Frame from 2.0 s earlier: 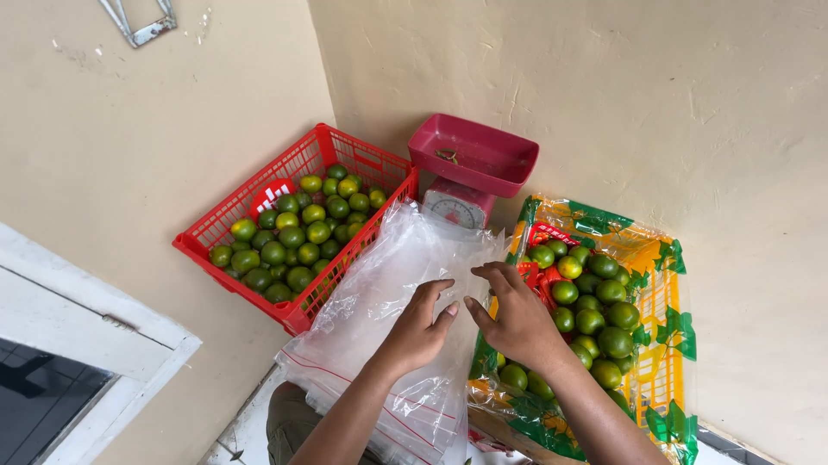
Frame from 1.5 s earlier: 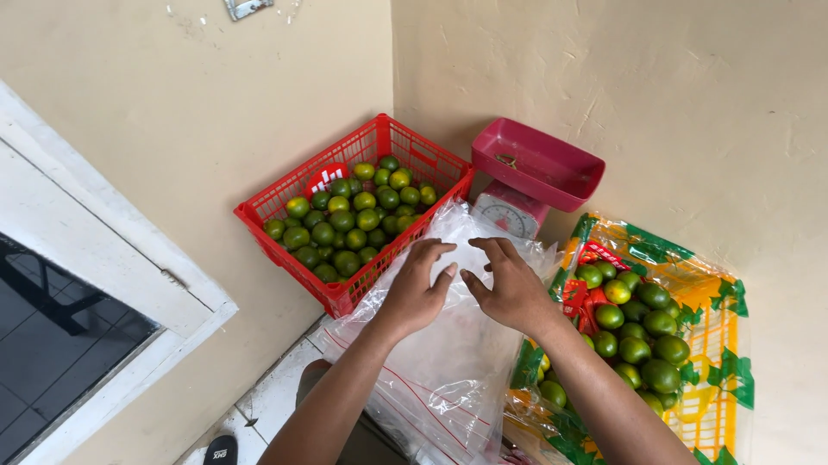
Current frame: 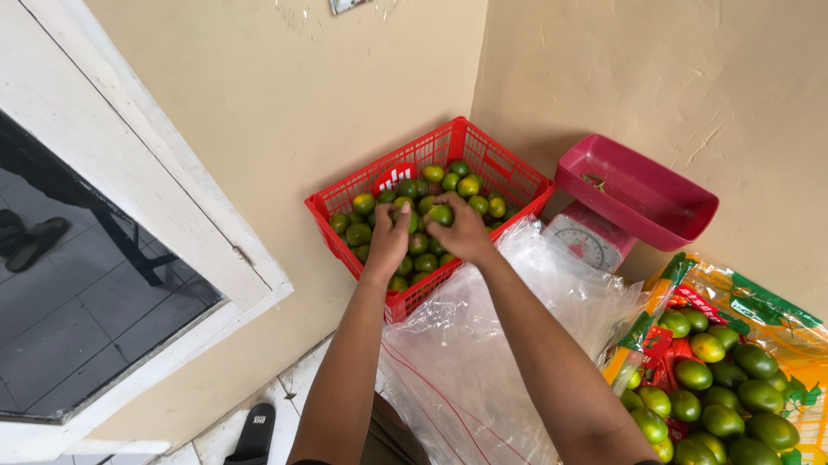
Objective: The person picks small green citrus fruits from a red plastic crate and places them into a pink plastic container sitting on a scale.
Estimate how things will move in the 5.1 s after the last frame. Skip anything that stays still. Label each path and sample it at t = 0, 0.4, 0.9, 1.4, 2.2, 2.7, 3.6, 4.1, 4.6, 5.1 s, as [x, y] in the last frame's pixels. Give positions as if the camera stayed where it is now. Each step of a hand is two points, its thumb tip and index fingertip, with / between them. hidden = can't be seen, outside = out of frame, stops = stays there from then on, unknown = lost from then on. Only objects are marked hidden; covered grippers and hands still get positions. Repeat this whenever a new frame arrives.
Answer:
yellowish green citrus fruit: [408, 221] [411, 214] [419, 214] [419, 220] [419, 216] [407, 226] [399, 228] [390, 223] [396, 228] [400, 222]
green citrus fruit: hidden hidden hidden hidden hidden hidden hidden hidden [418, 250] [439, 220]
left hand: [403, 206]/[398, 209] [411, 212]/[414, 193] [409, 206]/[423, 195] [410, 203]/[430, 205] [435, 225]/[425, 200] [406, 233]/[390, 210] [424, 223]/[394, 224] [402, 211]/[390, 217] [397, 213]/[399, 217] [401, 212]/[403, 208]
right hand: [426, 221]/[435, 203] [442, 208]/[439, 199] [444, 215]/[434, 202] [440, 213]/[440, 205] [457, 200]/[444, 194] [446, 201]/[451, 198] [434, 260]/[427, 231] [422, 265]/[426, 238] [416, 267]/[416, 246] [420, 230]/[430, 207]

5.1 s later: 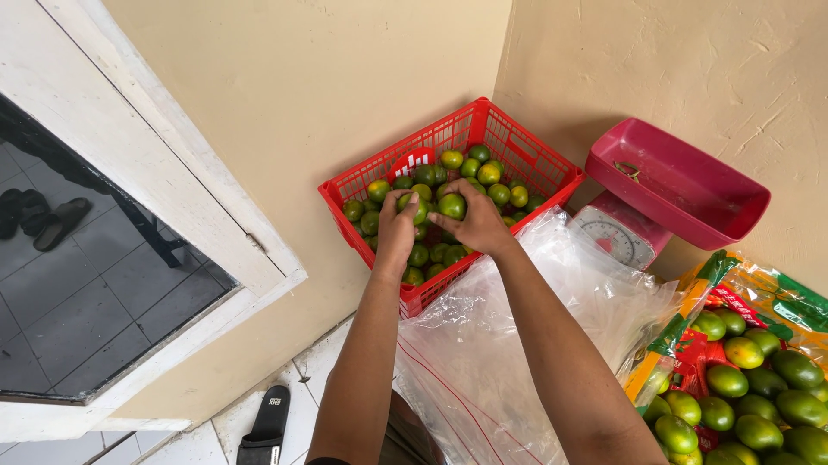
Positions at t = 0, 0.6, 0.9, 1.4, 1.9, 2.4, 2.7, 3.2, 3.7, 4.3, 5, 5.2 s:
yellowish green citrus fruit: [411, 207] [430, 208] [434, 207] [431, 214] [426, 211] [434, 208] [452, 208] [443, 204] [435, 202] [534, 164] [602, 171] [597, 173]
green citrus fruit: [452, 205] [472, 198] [475, 201] [472, 207] [467, 204] hidden hidden hidden hidden hidden hidden hidden
left hand: [412, 196]/[415, 193] [416, 201]/[434, 188] [423, 198]/[439, 188] [420, 193]/[443, 196] [433, 197]/[434, 194] [421, 195]/[433, 182] [427, 206]/[442, 192] [441, 208]/[441, 193] [431, 208]/[427, 183] [537, 191]/[522, 145] [602, 188]/[590, 156] [602, 192]/[594, 161]
right hand: [432, 216]/[443, 192] [475, 186]/[457, 183] [481, 177]/[459, 187] [480, 178]/[457, 199] [454, 189]/[456, 190] [445, 205]/[446, 187] [436, 210]/[443, 195] [445, 199]/[437, 190] [437, 206]/[432, 183] [532, 165]/[541, 139] [611, 160]/[620, 159] [603, 165]/[611, 164]

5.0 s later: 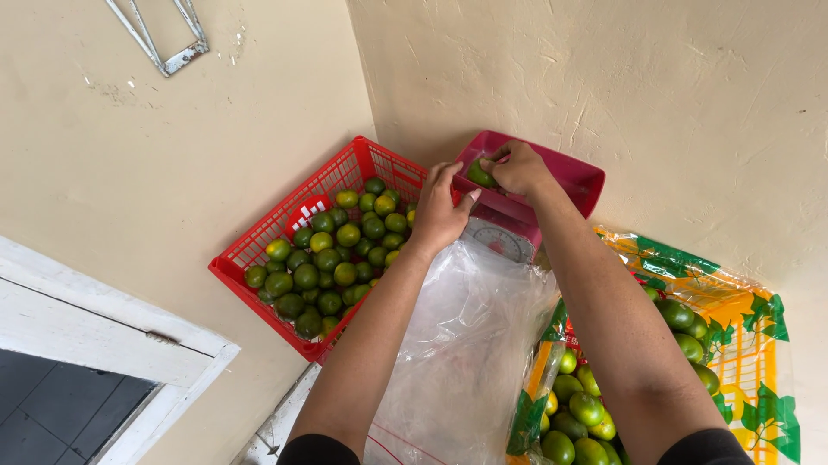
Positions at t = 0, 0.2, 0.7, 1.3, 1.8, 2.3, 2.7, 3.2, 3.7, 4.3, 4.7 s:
left hand: [479, 192]/[462, 165] [479, 196]/[466, 168] [477, 196]/[472, 174] [345, 240]/[343, 230] [345, 295]/[337, 295] [343, 310]/[343, 311] [338, 303]/[340, 307] [310, 252]/[323, 276] [315, 252]/[305, 237] [326, 261]/[310, 233] [327, 257]/[321, 234]
right hand: [486, 162]/[496, 158] [480, 168]/[490, 165] [488, 166]/[490, 158] [385, 203]/[382, 193] [356, 294]/[368, 281] [338, 281]/[360, 259] [338, 253]/[352, 245] [348, 242]/[351, 233] [337, 250]/[346, 231] [342, 242]/[342, 229] [338, 251]/[334, 236]

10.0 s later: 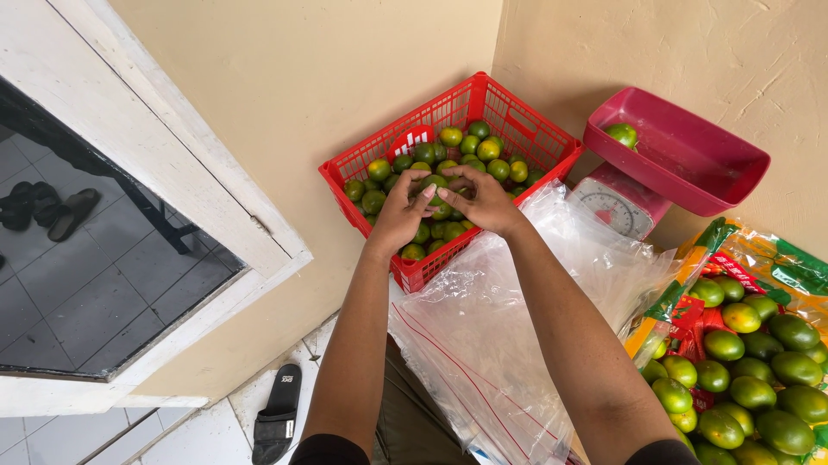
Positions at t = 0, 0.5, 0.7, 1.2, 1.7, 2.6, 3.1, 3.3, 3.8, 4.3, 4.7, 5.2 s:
green citrus fruit: [432, 190] [444, 191] [453, 184] [591, 117] [638, 126] [632, 121] stops
green citrus fruit: hidden hidden hidden hidden hidden hidden hidden hidden [433, 188] [464, 160] [450, 170] [449, 170]
left hand: [430, 186]/[430, 173] [436, 202]/[438, 176] [440, 204]/[440, 173] [566, 166]/[561, 119] [626, 171]/[618, 141] [571, 159]/[569, 135] [410, 216]/[406, 198] [400, 225]/[397, 207] [417, 219]/[396, 198] [435, 178]/[427, 170] [418, 171]/[419, 164] [421, 177]/[418, 155]
right hand: [438, 190]/[441, 173] [441, 190]/[447, 181] [441, 183]/[449, 173] [578, 114]/[599, 107] [627, 124]/[641, 118] [625, 101]/[620, 95] [439, 180]/[437, 169] [434, 210]/[440, 181] [427, 200]/[434, 178] [461, 152]/[455, 146] [440, 174]/[443, 155] [439, 174]/[442, 154]

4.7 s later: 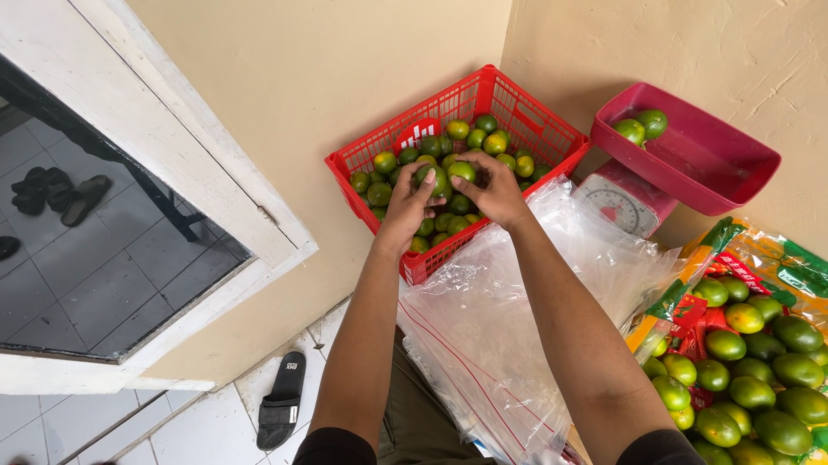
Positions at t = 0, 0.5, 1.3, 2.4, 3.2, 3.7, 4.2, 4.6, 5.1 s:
left hand: [430, 174]/[431, 166] [432, 180]/[430, 157] [429, 176]/[433, 160] [440, 179]/[441, 163] [437, 180]/[435, 170] [451, 185]/[439, 165] [447, 184]/[426, 172] [434, 182]/[427, 159] [425, 178]/[435, 157]
right hand: [452, 177]/[455, 157] [451, 177]/[455, 156] [464, 170]/[470, 143] [460, 174]/[460, 157] [463, 175]/[460, 161] [460, 172]/[460, 159] [461, 171]/[467, 159] [459, 177]/[467, 159] [460, 177]/[459, 163]

